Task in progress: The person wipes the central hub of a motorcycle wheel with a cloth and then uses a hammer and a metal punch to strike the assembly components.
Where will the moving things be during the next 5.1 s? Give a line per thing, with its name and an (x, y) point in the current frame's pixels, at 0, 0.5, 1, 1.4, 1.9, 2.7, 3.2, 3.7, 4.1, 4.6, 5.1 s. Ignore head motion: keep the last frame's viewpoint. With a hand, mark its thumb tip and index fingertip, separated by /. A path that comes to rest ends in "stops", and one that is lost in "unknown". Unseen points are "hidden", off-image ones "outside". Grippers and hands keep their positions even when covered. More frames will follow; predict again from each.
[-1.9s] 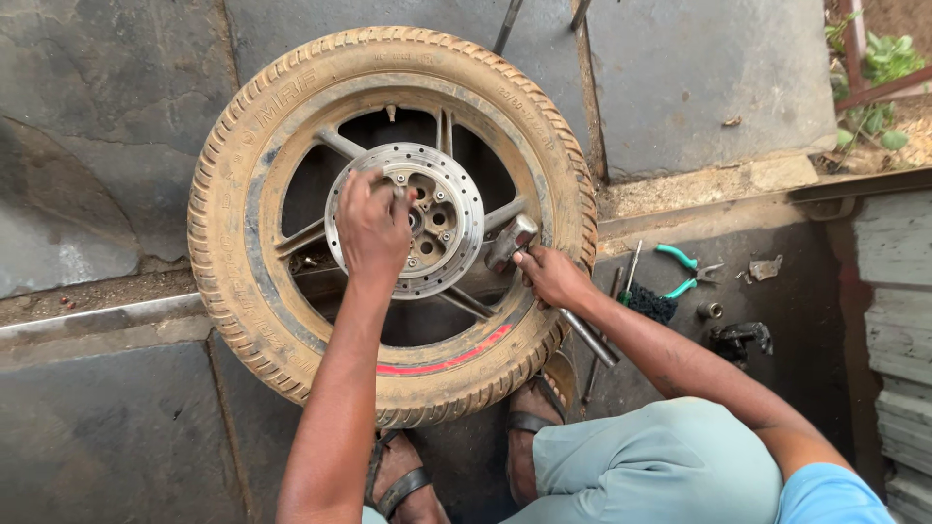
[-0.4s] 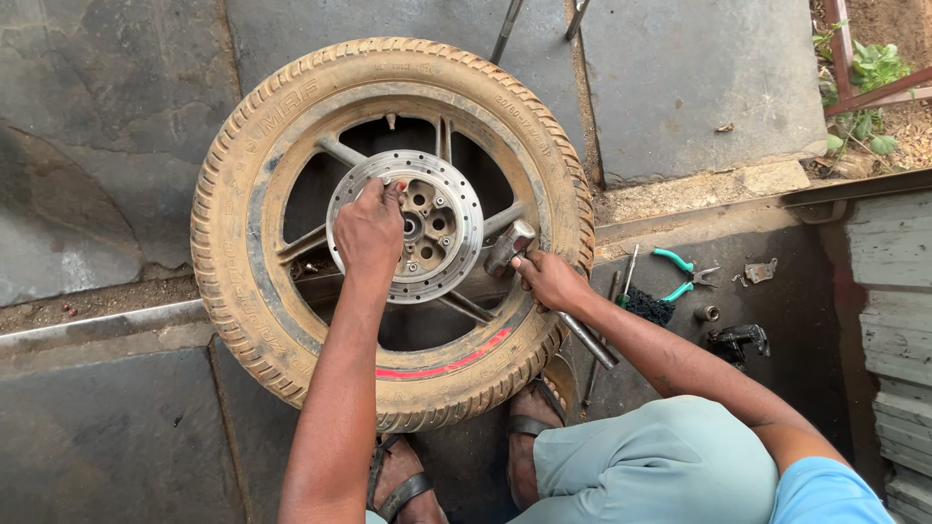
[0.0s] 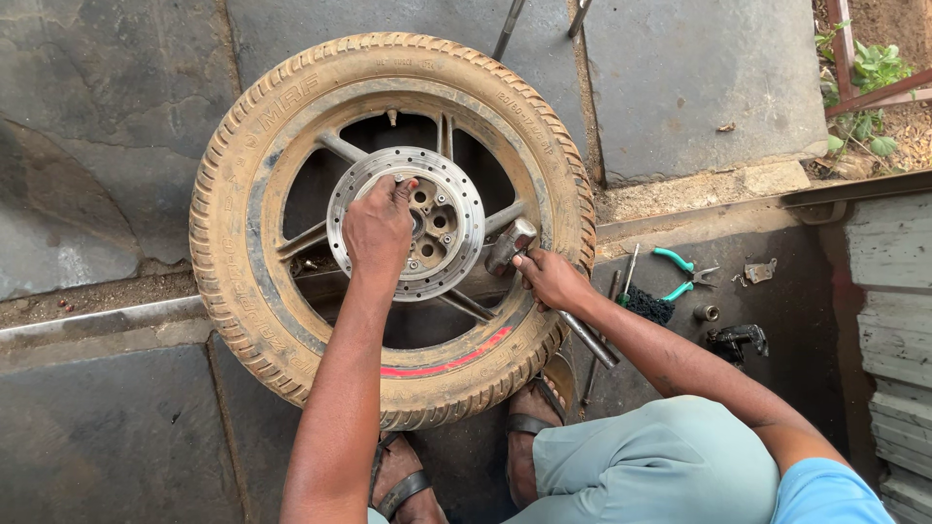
metal punch: (399, 182) (403, 182) (405, 184) (406, 187) (407, 191) (400, 201) (406, 210) (383, 179) (395, 212) (395, 193) (388, 186)
left hand: (410, 187)/(398, 191) (415, 187)/(401, 196) (414, 192)/(403, 193) (415, 195)/(403, 195) (415, 197)/(404, 194) (411, 207)/(398, 207) (411, 215)/(402, 209) (398, 180)/(393, 171) (401, 212)/(395, 206) (403, 193)/(400, 182) (399, 182)/(394, 166)

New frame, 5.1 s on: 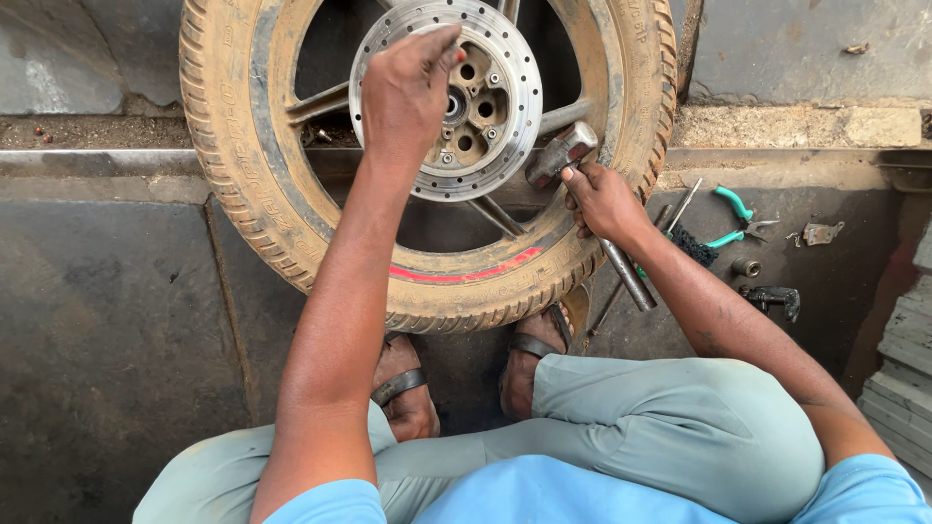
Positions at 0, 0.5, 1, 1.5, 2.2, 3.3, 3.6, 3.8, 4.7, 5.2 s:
metal punch: (446, 52) (457, 63) (452, 98) (454, 91) (475, 55) (456, 98) (455, 100) (457, 99) (458, 78) (459, 68)
left hand: (462, 50)/(459, 27) (464, 68)/(459, 49) (449, 99)/(452, 83) (458, 93)/(454, 76) (485, 60)/(483, 41) (467, 107)/(449, 100) (463, 108)/(447, 103) (463, 108)/(446, 103) (478, 83)/(463, 78) (474, 80)/(468, 80)

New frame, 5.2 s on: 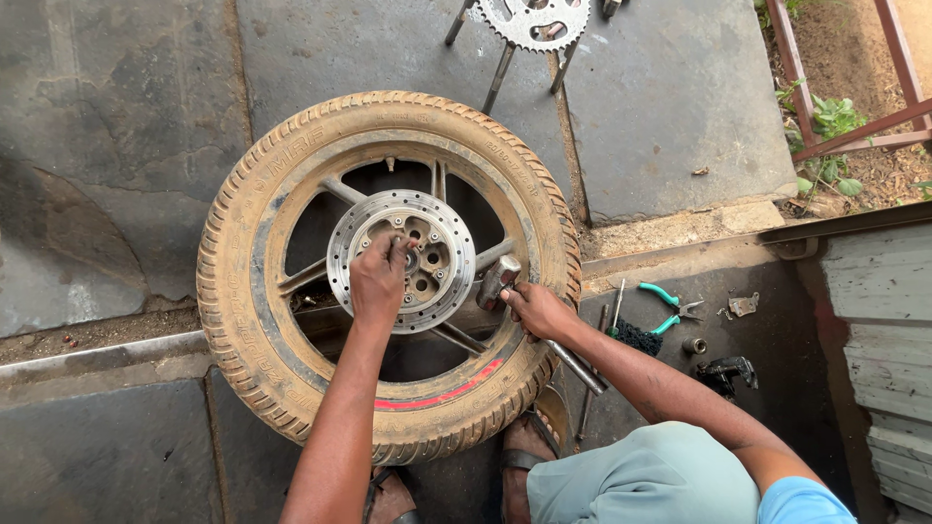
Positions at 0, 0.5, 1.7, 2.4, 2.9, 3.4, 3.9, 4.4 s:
metal punch: (399, 237) (406, 242) (401, 242) (401, 254) (395, 241) (400, 247) (391, 231) (377, 224)
left hand: (411, 243)/(408, 243) (412, 245)/(407, 237) (414, 246)/(402, 237) (405, 257)/(401, 250) (399, 239)/(400, 235) (406, 247)/(402, 243) (400, 233)/(393, 229) (387, 225)/(382, 224)

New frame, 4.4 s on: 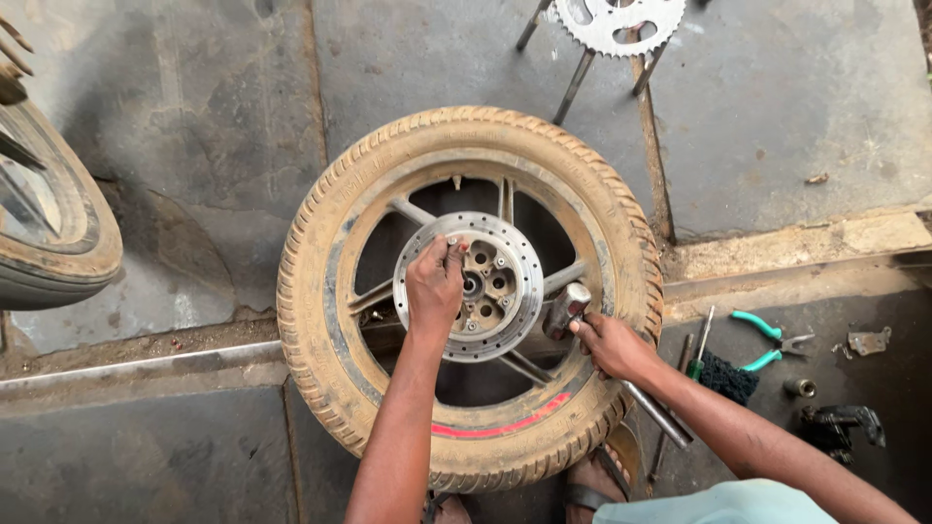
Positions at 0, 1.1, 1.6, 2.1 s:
metal punch: (451, 243) (467, 259) (461, 260) (460, 261)
left hand: (461, 244)/(457, 243) (472, 270)/(470, 260) (466, 268)/(463, 257) (464, 269)/(461, 266)

